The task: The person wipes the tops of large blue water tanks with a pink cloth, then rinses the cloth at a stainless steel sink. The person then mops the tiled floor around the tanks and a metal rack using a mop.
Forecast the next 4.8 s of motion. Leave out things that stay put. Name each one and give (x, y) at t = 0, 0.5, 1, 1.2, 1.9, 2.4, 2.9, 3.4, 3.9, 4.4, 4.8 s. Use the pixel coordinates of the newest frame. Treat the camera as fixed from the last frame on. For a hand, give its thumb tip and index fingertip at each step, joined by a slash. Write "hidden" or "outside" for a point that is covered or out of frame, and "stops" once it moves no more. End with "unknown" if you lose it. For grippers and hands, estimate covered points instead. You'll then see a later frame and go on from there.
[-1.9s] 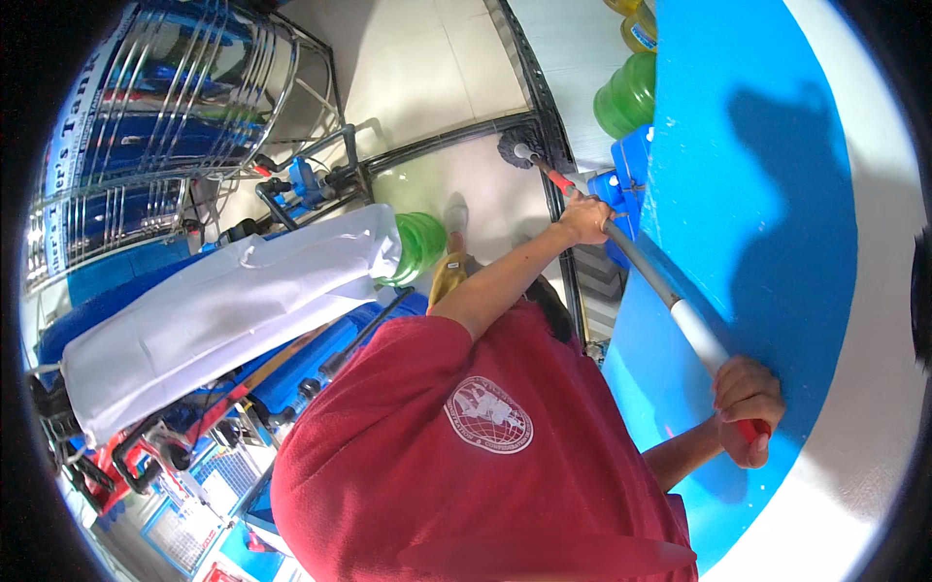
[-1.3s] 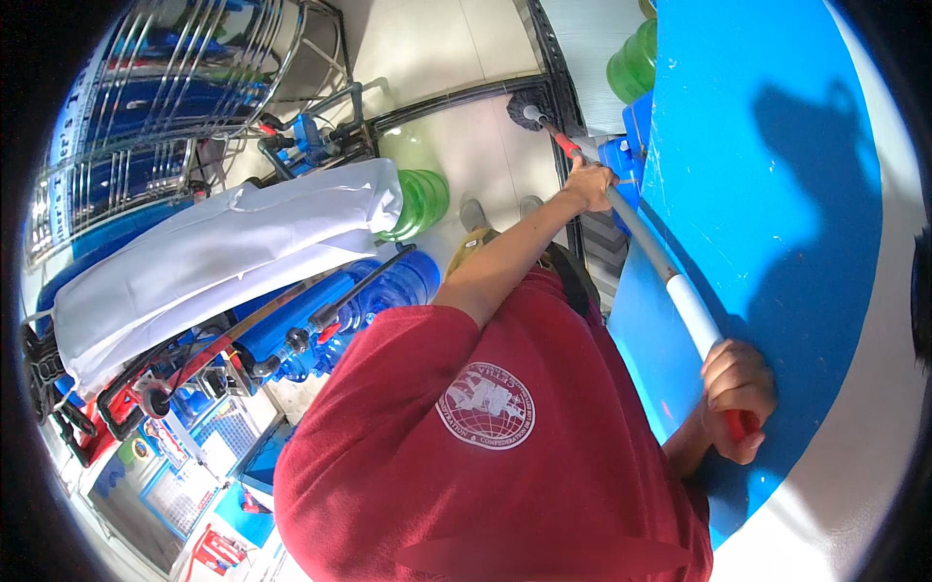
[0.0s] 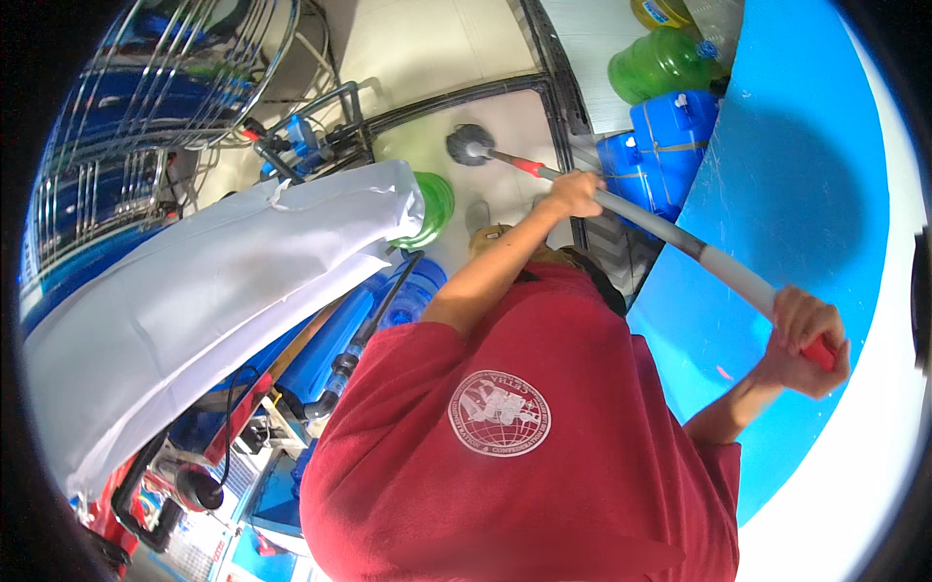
mop with grey and red handle: (615, 204) (642, 232) (579, 221) (565, 231) (658, 339) (603, 340) (605, 363) (668, 388) (605, 410) (526, 465) (554, 474)
left hand: (591, 208)/(598, 190) (629, 235)/(633, 221) (549, 207)/(547, 192) (529, 211)/(528, 196) (644, 302)/(646, 282) (591, 308)/(595, 291) (584, 327)/(581, 314) (645, 347)/(652, 328) (597, 372)/(600, 357) (522, 400)/(521, 395) (553, 411)/(552, 406)
right hand: (842, 344)/(804, 346) (848, 410)/(813, 398) (794, 322)/(750, 323) (766, 325)/(723, 331) (775, 508)/(751, 493) (793, 482)/(757, 474) (776, 449)/(746, 456) (759, 520)/(740, 514) (731, 539)/(712, 526) outside outside

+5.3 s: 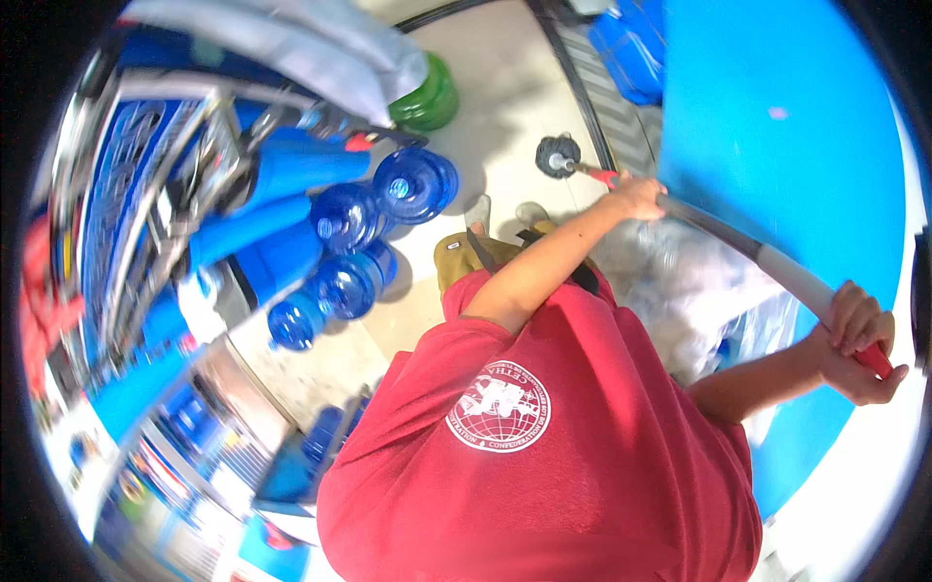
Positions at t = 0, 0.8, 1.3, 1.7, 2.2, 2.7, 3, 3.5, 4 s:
mop with grey and red handle: (677, 210) (607, 214) (579, 296) (492, 379) (458, 341) (540, 308) (560, 309) (579, 333) (633, 321)
left hand: (660, 216)/(659, 197) (585, 210)/(579, 211) (575, 247)/(572, 248) (497, 298)/(492, 295) (465, 262)/(460, 264) (523, 244)/(513, 247) (530, 264)/(524, 268) (520, 266)/(526, 268) (582, 252)/(581, 255)
right hand: (898, 369)/(861, 348) (839, 122)/(814, 156) (846, 355)/(819, 334) (593, 553)/(597, 505) (386, 568)/(446, 477) (564, 526)/(578, 409) (692, 358)/(670, 315) (742, 492)/(727, 415) (814, 424)/(794, 368)

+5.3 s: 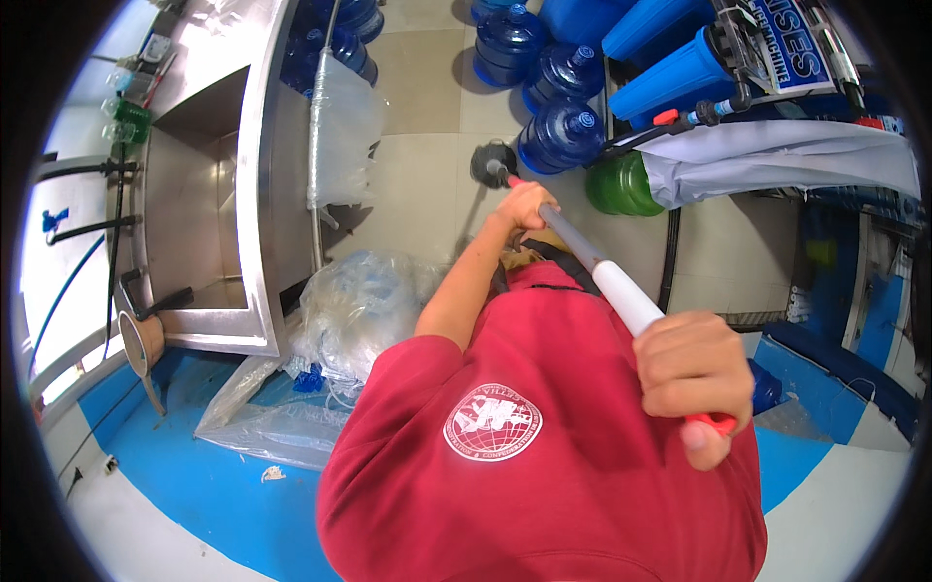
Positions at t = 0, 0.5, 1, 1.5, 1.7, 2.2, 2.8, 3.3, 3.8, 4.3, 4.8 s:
mop with grey and red handle: (558, 224) (556, 156) (571, 142) (523, 109) (509, 91) (390, 50) (433, 102) (403, 102) (375, 27) (388, 57) outside
left hand: (550, 214)/(549, 211) (555, 158)/(547, 154) (536, 163)/(525, 165) (492, 132)/(482, 139) (489, 122)/(479, 131) (416, 80)/(409, 85) (450, 143)/(444, 142) (417, 112)/(412, 107) (409, 52)/(400, 25) (429, 94)/(418, 93) (409, 38)/(403, 10)
right hand: (665, 428)/(666, 403) (652, 322)/(659, 301) (784, 213)/(763, 206) (711, 157)/(707, 146) (694, 112)/(689, 98) outside/(393, 15) (546, 43)/(513, 99) (420, 155)/(423, 159) (357, 35)/(358, 50) (314, 54)/(316, 70) outside

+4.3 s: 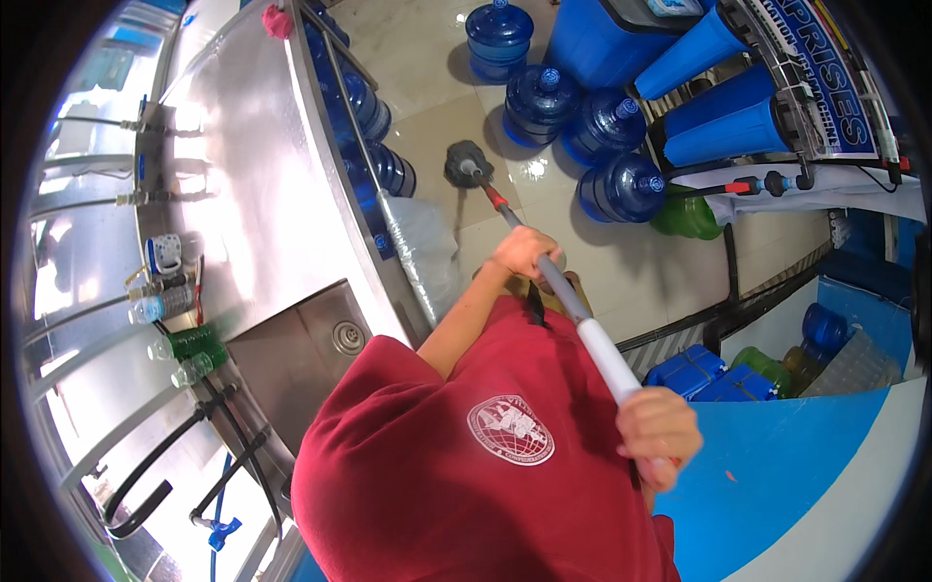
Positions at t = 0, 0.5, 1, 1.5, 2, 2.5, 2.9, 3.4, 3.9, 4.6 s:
mop with grey and red handle: (555, 278) (493, 84) (642, 181) (656, 278) (579, 138) (629, 171) (566, 86) outside outside outside
left hand: (556, 254)/(544, 254) (488, 172)/(463, 137) (598, 205)/(602, 177) (610, 287)/(606, 275) (543, 163)/(545, 127) (605, 185)/(589, 178) (560, 116)/(542, 114) outside outside (512, 7)/(493, 13)
right hand: (647, 453)/(630, 444) (535, 146)/(523, 148) (832, 320)/(811, 329) (778, 445)/(773, 447) (661, 216)/(642, 222) (751, 297)/(740, 284) (677, 123)/(646, 118) outside outside outside

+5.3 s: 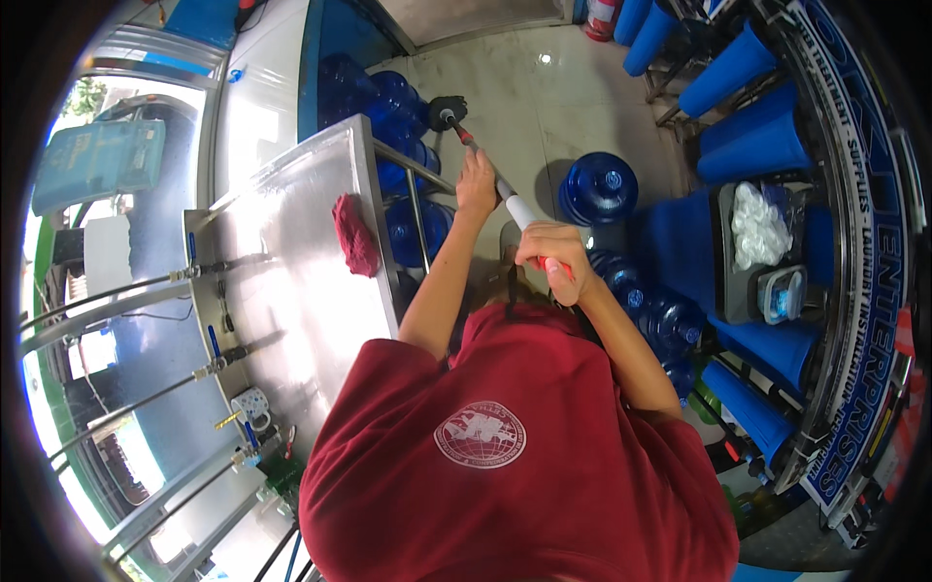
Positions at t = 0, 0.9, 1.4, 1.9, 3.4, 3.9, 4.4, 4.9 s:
mop with grey and red handle: (501, 186) (577, 172) (578, 149) (568, 130) (604, 178) (542, 32) (598, 8) (684, 52)
left hand: (491, 180)/(480, 152) (595, 201)/(594, 197) (595, 185)/(598, 179) (570, 150)/(579, 138) (597, 177)/(590, 170) (548, 123)/(530, 81) (598, 68)/(605, 53) (689, 123)/(691, 122)
right hand: (543, 264)/(528, 265) (866, 410)/(763, 449) (681, 201)/(615, 241) (651, 203)/(615, 216) (674, 260)/(652, 258) (607, 79)/(590, 99) unknown

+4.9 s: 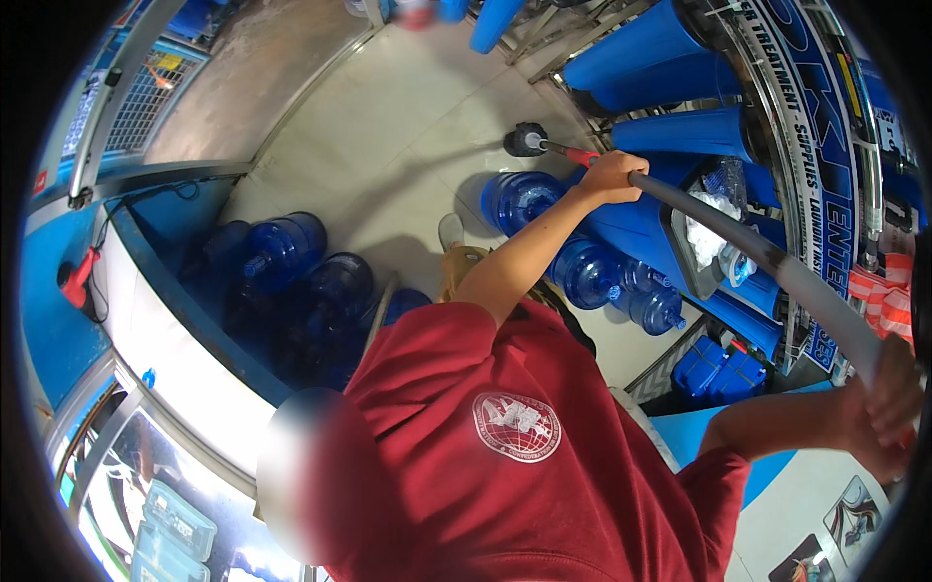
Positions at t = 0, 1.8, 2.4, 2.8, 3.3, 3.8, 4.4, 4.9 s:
mop with grey and red handle: (658, 189) (624, 273) (648, 270) (680, 199) (631, 171) (488, 241) (482, 265) (598, 353)
left hand: (635, 185)/(636, 183) (559, 199)/(567, 189) (615, 225)/(617, 223) (646, 174)/(646, 168) (604, 156)/(599, 158) (477, 205)/(465, 198) (459, 200)/(442, 181) (559, 297)/(546, 305)

